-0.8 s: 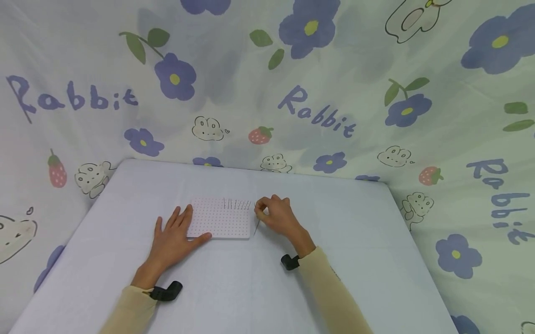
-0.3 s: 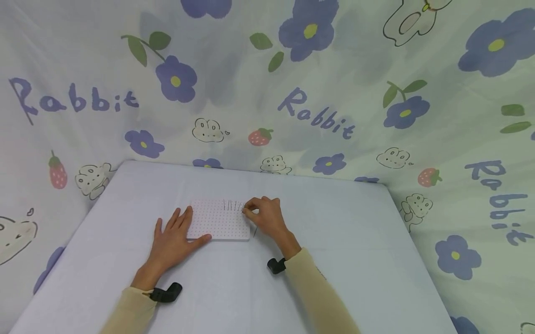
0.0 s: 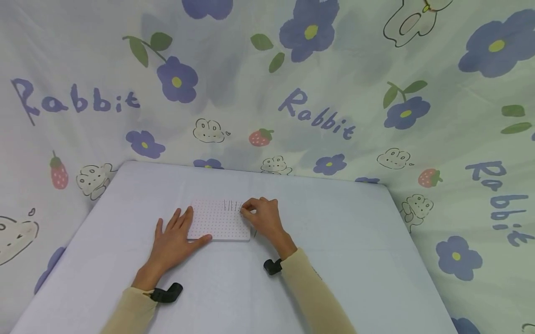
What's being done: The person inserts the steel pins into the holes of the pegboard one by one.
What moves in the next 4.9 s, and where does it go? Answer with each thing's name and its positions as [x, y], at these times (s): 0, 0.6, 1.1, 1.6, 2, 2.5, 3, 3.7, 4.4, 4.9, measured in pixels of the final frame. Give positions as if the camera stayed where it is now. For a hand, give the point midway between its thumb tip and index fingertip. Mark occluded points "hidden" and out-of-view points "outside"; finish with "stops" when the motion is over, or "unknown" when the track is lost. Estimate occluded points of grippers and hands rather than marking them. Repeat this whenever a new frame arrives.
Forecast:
thin steel pin: [256, 233] [256, 233] [256, 233] [256, 231] [256, 233] [256, 232] [257, 220] [246, 215] [243, 211] [242, 211]
right hand: [232, 210] [230, 211] [242, 218] [250, 227] [251, 233] [253, 234] [248, 224] [237, 212] stops

